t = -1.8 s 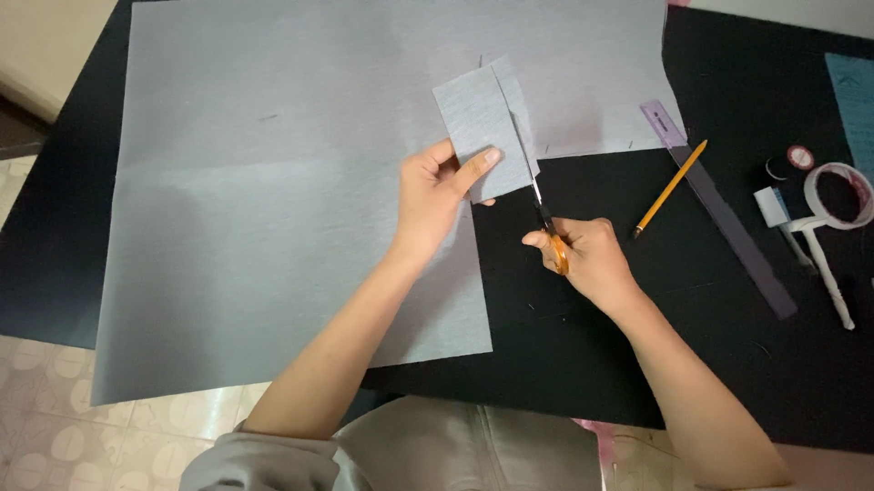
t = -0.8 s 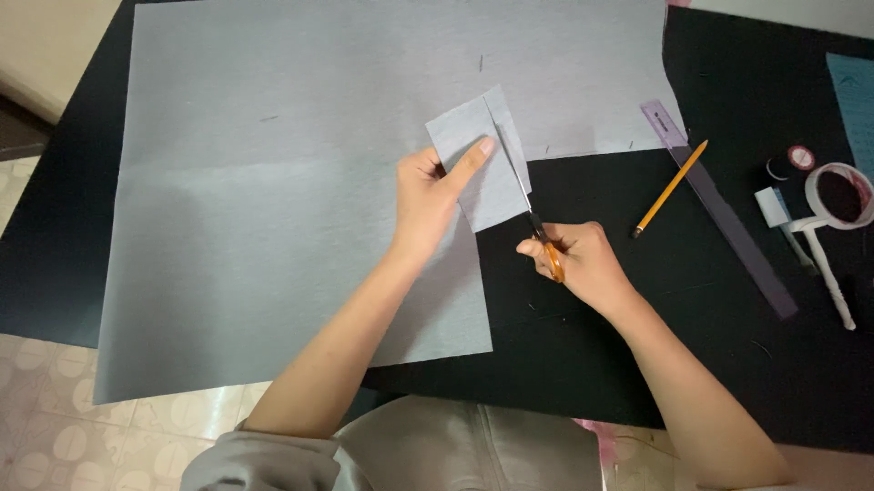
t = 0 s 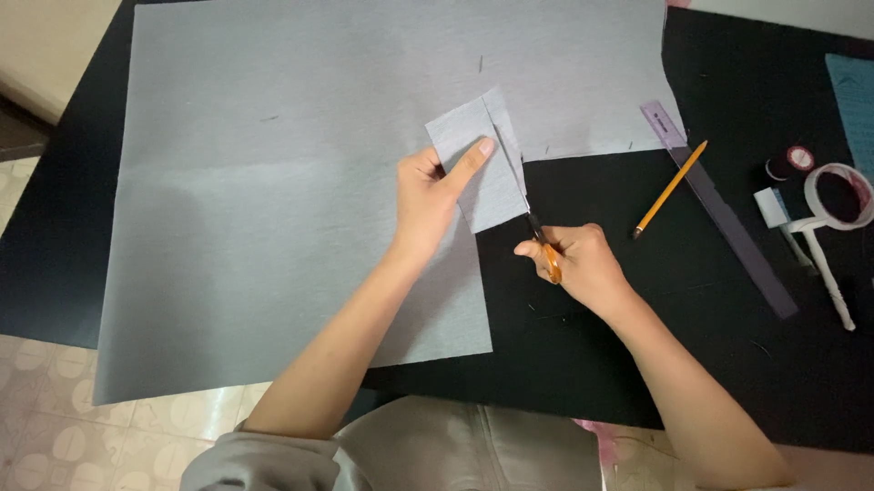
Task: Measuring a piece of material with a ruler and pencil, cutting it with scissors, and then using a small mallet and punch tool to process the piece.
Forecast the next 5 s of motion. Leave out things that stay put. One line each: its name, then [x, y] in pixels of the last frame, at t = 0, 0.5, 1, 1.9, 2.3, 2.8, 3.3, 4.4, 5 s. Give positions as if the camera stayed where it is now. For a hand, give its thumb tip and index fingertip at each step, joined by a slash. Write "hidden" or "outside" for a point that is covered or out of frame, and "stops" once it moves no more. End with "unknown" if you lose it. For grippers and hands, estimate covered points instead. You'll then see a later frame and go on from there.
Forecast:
orange-handled scissors: [530, 214] [536, 213] [537, 210] [563, 196] [618, 165] [627, 175] [584, 178] [638, 168] [638, 168]
black rectangle with grey backing: [478, 162] [490, 175] [496, 179] [491, 176] [480, 164] [418, 136] [439, 137] [450, 144] [516, 144]
left hand: [486, 148]/[473, 178] [499, 159]/[491, 180] [501, 167]/[497, 176] [502, 160]/[499, 166] [495, 138]/[488, 163] [413, 146]/[413, 149] [435, 147]/[426, 140] [456, 158]/[452, 142] [463, 159]/[486, 126]
right hand: [517, 246]/[541, 273] [520, 240]/[545, 271] [522, 240]/[543, 269] [541, 217]/[558, 260] [574, 187]/[577, 197] [615, 183]/[633, 188] [569, 175]/[581, 176] outside [538, 153]/[548, 161]

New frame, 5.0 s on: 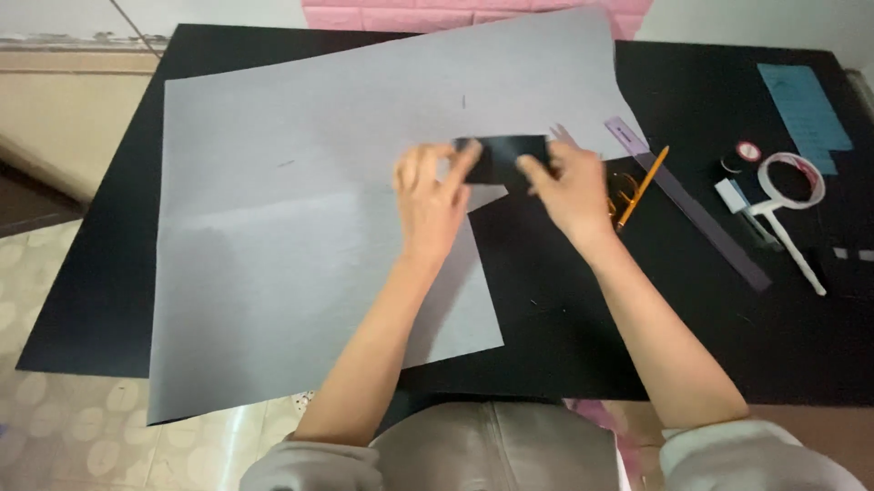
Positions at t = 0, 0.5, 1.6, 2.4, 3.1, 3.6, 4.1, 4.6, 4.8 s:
orange-handled scissors: [612, 184] [612, 184] [612, 184] [612, 184] [612, 184] [612, 184] [612, 184] [612, 184] [585, 128]
black rectangle with grey backing: [503, 158] [544, 182] [510, 190] [512, 192] [511, 193] [552, 163] [680, 285] [654, 309] [654, 309]
grey rectangle of material: [481, 196] [465, 190] [508, 160] [510, 160] [509, 162] [556, 134] [672, 252] [650, 280] [650, 280]
yellow pencil: [643, 188] [643, 188] [643, 188] [643, 188] [643, 188] [643, 188] [643, 188] [643, 188] [663, 149]
left hand: [460, 176]/[476, 145] [449, 193]/[438, 183] [500, 190]/[494, 186] [497, 193]/[492, 188] [485, 200]/[480, 196] [443, 157]/[434, 143] [265, 296]/[212, 253] [180, 269]/[154, 292] [176, 256]/[162, 280]
right hand: [523, 165]/[531, 170] [573, 179]/[575, 178] [545, 182]/[544, 190] [543, 184]/[545, 189] [553, 168]/[548, 175] [589, 154]/[590, 157] [728, 271]/[725, 269] [638, 207]/[668, 178] [557, 184]/[588, 147]

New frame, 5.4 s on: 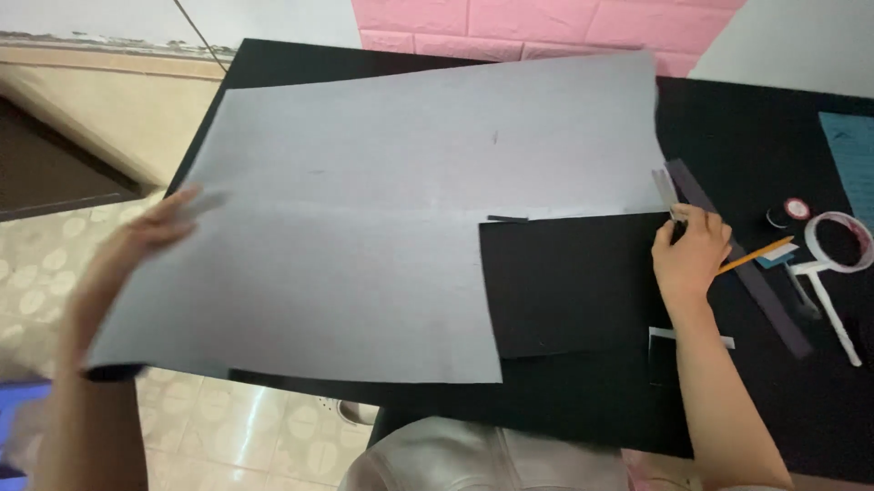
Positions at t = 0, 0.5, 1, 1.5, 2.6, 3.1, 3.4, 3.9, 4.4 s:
orange-handled scissors: [675, 211] [696, 213] [695, 209] [690, 212] [523, 235] [529, 240] stops
large grey sheet of material: [389, 218] [365, 142] [401, 98] [391, 123] [390, 101] stops
small white mallet: [829, 307] [829, 307] [829, 307] [829, 307] [829, 307] [824, 290] [832, 298] outside hidden
left hand: [191, 231]/[198, 192] [136, 106]/[140, 84] [173, 81]/[180, 106] [393, 133]/[386, 86] [440, 194]/[419, 148] [365, 337]/[371, 386] [370, 325]/[391, 340] [379, 323]/[384, 310] [379, 323]/[380, 303]
right hand: [671, 224]/[675, 210] [694, 222]/[696, 206] [690, 220]/[694, 204] [688, 222]/[690, 208] [529, 252]/[522, 221] [826, 302]/[838, 304] [837, 314]/[852, 321] outside outside

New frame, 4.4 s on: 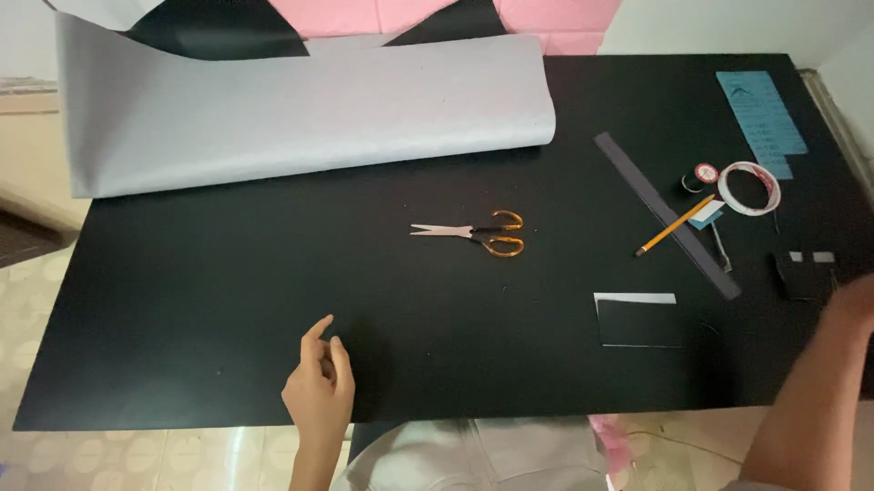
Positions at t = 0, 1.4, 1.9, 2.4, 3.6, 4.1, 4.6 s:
black rectangle with grey backing: [639, 325] [639, 325] [548, 300] [397, 304] [461, 316] [497, 323] [497, 323]
grey rectangle of material: [635, 297] [635, 297] [537, 275] [396, 279] [388, 310] stops
small white mallet: hidden [853, 301] [868, 356] [717, 307] [666, 305] stops
metal pronged punch: [721, 248] outside [842, 304] [727, 308] [650, 301] [656, 307] [649, 301]
left hand: [332, 343]/[330, 322] [602, 407]/[601, 348] [562, 378]/[549, 326] [388, 332]/[376, 298] [445, 321]/[443, 304] [478, 303]/[459, 265] [240, 382]/[216, 330]
right hand: [858, 213]/[855, 224] outside [868, 316]/[848, 295] [698, 279]/[657, 271] [634, 288]/[609, 281] [641, 295]/[615, 288] [639, 287]/[608, 281]

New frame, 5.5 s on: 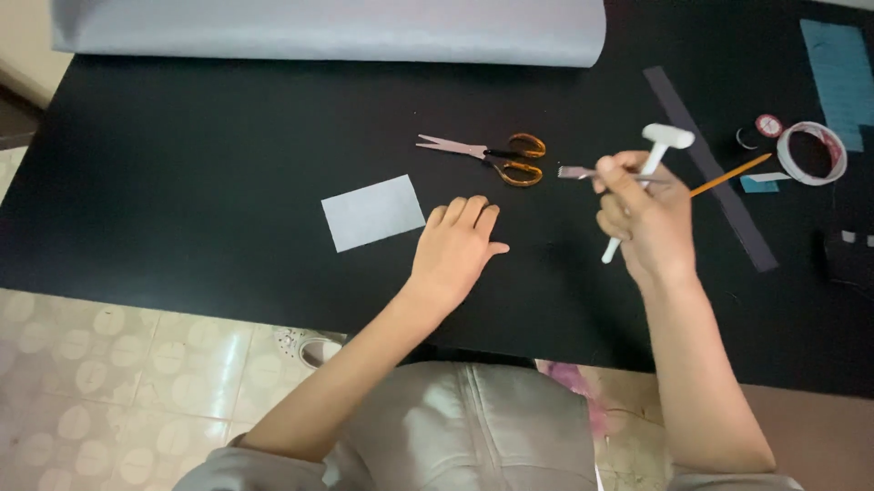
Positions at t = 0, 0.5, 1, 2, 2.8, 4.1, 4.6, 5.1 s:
black rectangle with grey backing: [503, 232] [493, 230] [512, 226] [507, 213] [497, 221] [508, 215] stops
small white mallet: [649, 168] [678, 175] [703, 181] [641, 116] [607, 135] [599, 153] [598, 139] [557, 143]
metal pronged punch: [610, 175] [629, 147] [638, 152] [583, 136] [570, 155] [563, 161] [552, 169] [525, 190]
left hand: [503, 248]/[492, 210] [462, 236]/[480, 223] [504, 249]/[511, 232] [503, 241]/[510, 204] [483, 231]/[489, 206] [488, 237]/[496, 210] [484, 240]/[496, 218] [490, 223]/[507, 218]
right hand: [605, 163]/[603, 163] [641, 160]/[639, 152] [662, 165]/[649, 156] [618, 103]/[599, 123] [592, 111]/[578, 137] [594, 119]/[570, 146] [587, 111]/[560, 147] [534, 149]/[533, 171]

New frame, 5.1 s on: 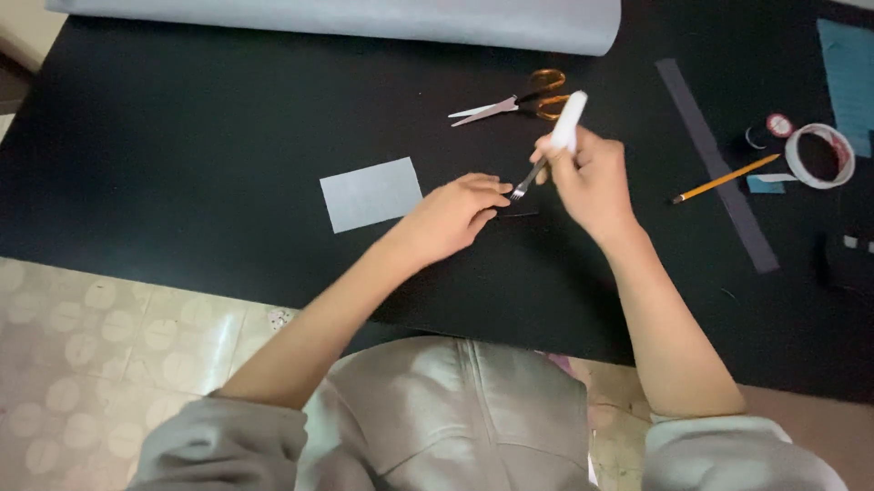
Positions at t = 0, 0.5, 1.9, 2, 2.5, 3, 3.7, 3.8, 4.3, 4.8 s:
small white mallet: [565, 130] [536, 140] [530, 151] [530, 151] [530, 150] [519, 163] [586, 188] [578, 197] [573, 152] [565, 159]
metal pronged punch: [530, 177] [512, 184] [507, 191] [507, 191] [507, 191] [503, 193] [521, 177] stops
left hand: [492, 210]/[509, 206] [504, 198]/[517, 197] [506, 196]/[514, 190] [508, 195]/[515, 191] [506, 198]/[514, 192] [504, 191]/[521, 184] [513, 201]/[509, 201] [511, 200]/[507, 199] stops
right hand: [542, 135]/[539, 158] [518, 141]/[521, 169] [510, 150]/[516, 172] [512, 152]/[516, 173] [514, 152]/[515, 171] [505, 163]/[517, 172] [580, 215]/[568, 193] [575, 216]/[570, 185] [595, 196]/[582, 144] [587, 210]/[574, 175]

